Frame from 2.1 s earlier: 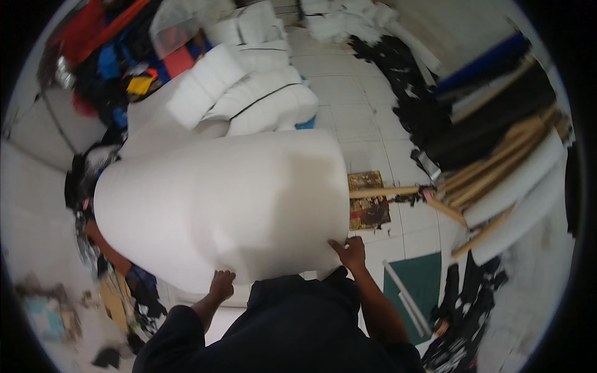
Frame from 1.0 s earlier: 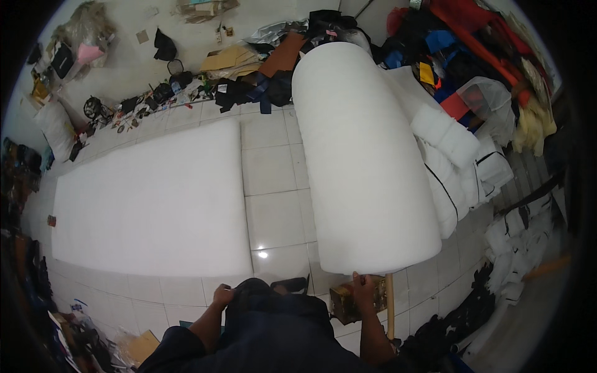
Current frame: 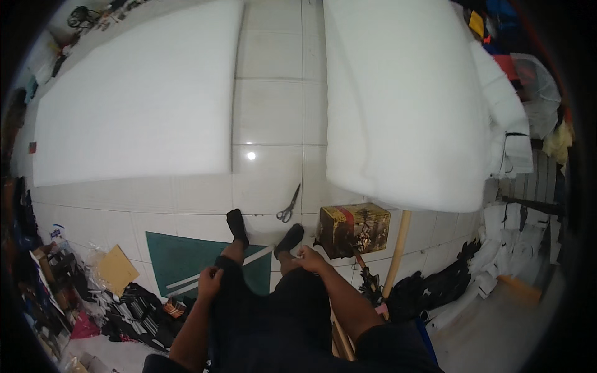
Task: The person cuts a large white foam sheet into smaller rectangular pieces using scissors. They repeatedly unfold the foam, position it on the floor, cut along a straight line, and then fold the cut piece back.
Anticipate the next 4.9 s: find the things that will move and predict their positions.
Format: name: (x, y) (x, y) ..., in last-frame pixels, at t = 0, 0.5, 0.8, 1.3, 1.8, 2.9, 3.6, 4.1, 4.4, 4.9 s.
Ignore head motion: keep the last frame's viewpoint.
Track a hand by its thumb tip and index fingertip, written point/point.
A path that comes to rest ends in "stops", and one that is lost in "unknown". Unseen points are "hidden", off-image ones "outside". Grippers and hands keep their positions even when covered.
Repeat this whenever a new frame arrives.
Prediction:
large white foam roll: (406, 103) (406, 103) (414, 149) (403, 136) (408, 120) (398, 132) (398, 132) (417, 66) (412, 64) (409, 67)
black-handled scissors: (290, 206) (290, 206) (290, 206) (290, 206) (290, 206) (299, 203) (364, 288) (392, 240) (384, 208) (385, 187)
long wooden pole: (398, 254) (389, 238) (397, 262) (403, 241) (412, 212) (407, 244) stops
left hand: (222, 272)/(217, 271) (253, 271)/(246, 266) (386, 241)/(383, 226) (412, 204)/(408, 197) (399, 211)/(390, 207) (239, 272)/(232, 266) (350, 164)/(339, 157) (379, 141)/(369, 152) (377, 147)/(367, 157) (376, 153)/(367, 165)
right hand: (293, 258)/(299, 255) (398, 220)/(410, 218) (401, 224)/(408, 220) (399, 221)/(406, 219) (401, 219)/(412, 214) (284, 211)/(291, 213) (350, 288)/(351, 292) (368, 264)/(363, 265) (364, 235)/(356, 230) (368, 218)/(364, 221)

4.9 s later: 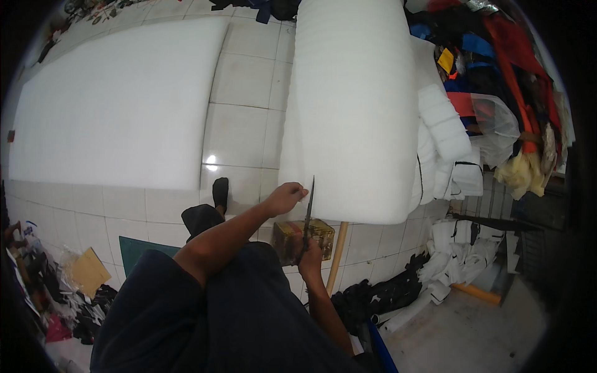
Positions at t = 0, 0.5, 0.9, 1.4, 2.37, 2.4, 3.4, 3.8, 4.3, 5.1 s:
large white foam roll: (352, 112) (350, 105) (351, 91) (352, 85) (343, 76) (345, 76) (350, 70) (354, 65) (354, 66) (344, 99)
black-handled scissors: (308, 216) (313, 171) (318, 126) (324, 76) (322, 51) (324, 48) (328, 21) (330, 6) outside (266, 122)
thin white foam strip: hidden hidden hidden (286, 159) (291, 99) (294, 98) (299, 73) (302, 60) (294, 61) (215, 100)
left hand: (307, 191)/(301, 198) (295, 193)/(289, 199) (283, 195)/(276, 201) (259, 202)/(257, 205) (292, 50)/(283, 61) (292, 49)/(283, 60) (286, 55)/(280, 63) (283, 56)/(277, 63) (268, 73)/(264, 79) (240, 142)/(235, 137)
right hand: (299, 236)/(298, 237) (306, 181)/(308, 201) (310, 130)/(310, 155) (316, 72)/(315, 96) (317, 53)/(320, 72) (317, 49)/(320, 68) (320, 14)/(324, 35) outside/(329, 13) outside (256, 154)/(270, 142)

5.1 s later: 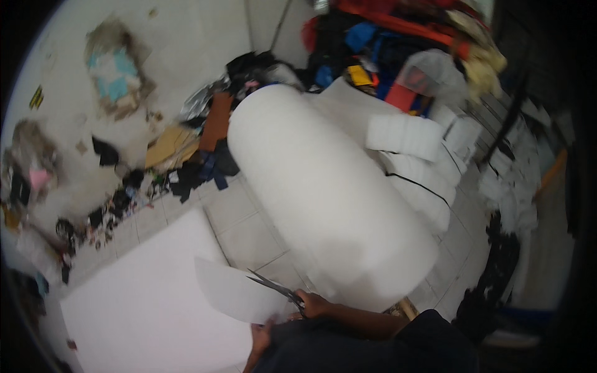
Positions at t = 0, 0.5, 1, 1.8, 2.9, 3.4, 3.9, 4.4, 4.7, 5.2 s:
large white foam roll: (331, 196) (331, 196) (331, 196) (331, 196) (331, 196) (331, 196) (331, 196) (316, 193) (318, 190) (312, 182)
black-handled scissors: (282, 290) (340, 329) outside outside (480, 281) (386, 356) (387, 336) hidden hidden hidden
thin white foam strip: (238, 292) (302, 333) (345, 364) outside (458, 275) (440, 287) hidden hidden hidden hidden
left hand: (274, 318)/(269, 314) (296, 349)/(279, 345) outside outside outside outside outside outside outside outside
right hand: (290, 318)/(295, 299) (339, 353)/(346, 344) outside outside (471, 293)/(474, 290) (381, 362)/(389, 356) (389, 349)/(392, 345) (322, 299)/(329, 277) (333, 266)/(340, 235) (314, 252)/(320, 242)

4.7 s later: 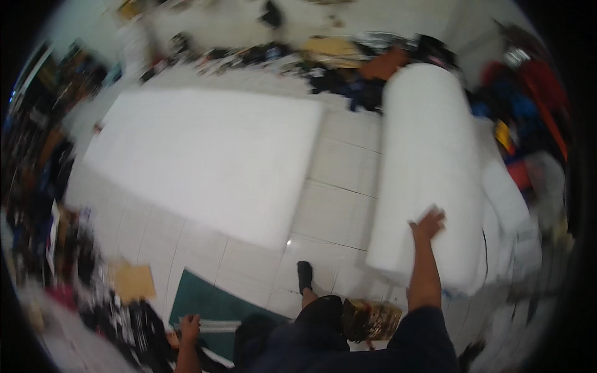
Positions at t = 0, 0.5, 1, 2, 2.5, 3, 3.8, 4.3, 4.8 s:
large white foam roll: (427, 177) (424, 167) (409, 169) (265, 89) (152, 101) (90, 103) (72, 94) (70, 90) (75, 80)
left hand: (198, 315)/(196, 316) (233, 352)/(237, 357) (127, 265)/(128, 268) (87, 232)/(87, 236) (60, 181)/(61, 183) (58, 180)/(59, 182) (61, 139)/(61, 141) (65, 110)/(66, 111) (71, 113)/(74, 112)
right hand: (412, 223)/(437, 206) (410, 201)/(417, 200) (364, 153)/(373, 159) (177, 78)/(183, 77) (125, 91)/(130, 91) (92, 96)/(95, 97) (80, 100)/(82, 101) (78, 107)/(81, 108) (80, 106)/(82, 108)

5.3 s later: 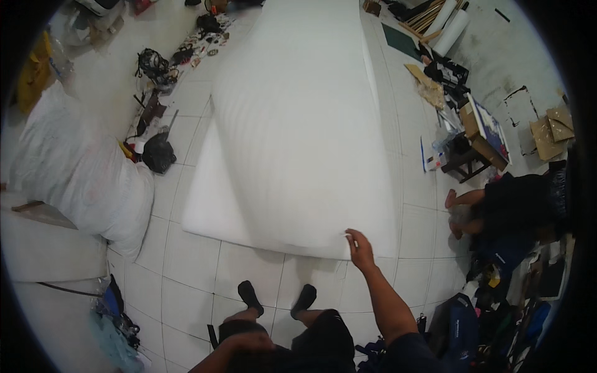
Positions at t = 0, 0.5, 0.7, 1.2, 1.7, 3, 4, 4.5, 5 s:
large white foam roll: (303, 121) (292, 168) (290, 161) (290, 142) (288, 162) (297, 185) (310, 201) (293, 201) (284, 203)
round rusty metal weight: (290, 227) (290, 227) (290, 227) (290, 227) (289, 228) (291, 267) stops
left hand: (265, 346)/(271, 342) (235, 222)/(242, 211) (229, 203)/(220, 198) (246, 220)/(239, 222) (249, 216)/(242, 219) (240, 228)/(230, 228) (224, 231)/(223, 232) (232, 232)/(225, 232) (264, 247)/(264, 229)
right hand: (345, 236)/(344, 230) (354, 232)/(354, 227) (348, 228)/(348, 224) (343, 238)/(347, 236) (292, 224)/(300, 222) (345, 229)/(349, 229) (370, 245)/(371, 248) (374, 246)/(376, 245) (378, 244)/(380, 244)

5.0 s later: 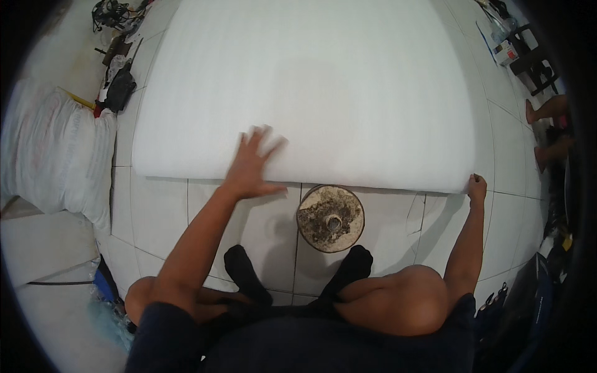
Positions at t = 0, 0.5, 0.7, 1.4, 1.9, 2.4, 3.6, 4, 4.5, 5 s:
large white foam roll: (308, 93) (329, 80) (321, 77) (300, 16) hidden hidden hidden hidden hidden hidden
round rusty metal weight: (330, 218) (330, 218) (321, 218) (337, 124) (337, 117) (337, 117) hidden hidden hidden hidden
left hand: (274, 179)/(268, 139) (269, 184)/(285, 149) (270, 184)/(285, 150) (277, 189)/(291, 155) (296, 218)/(288, 190) (113, 258)/(107, 250) unknown
right hand: (473, 174)/(474, 174) (392, 185)/(406, 172) (314, 234)/(327, 220) (337, 128)/(354, 128) (376, 214)/(399, 171) (475, 355)/(459, 351) unknown

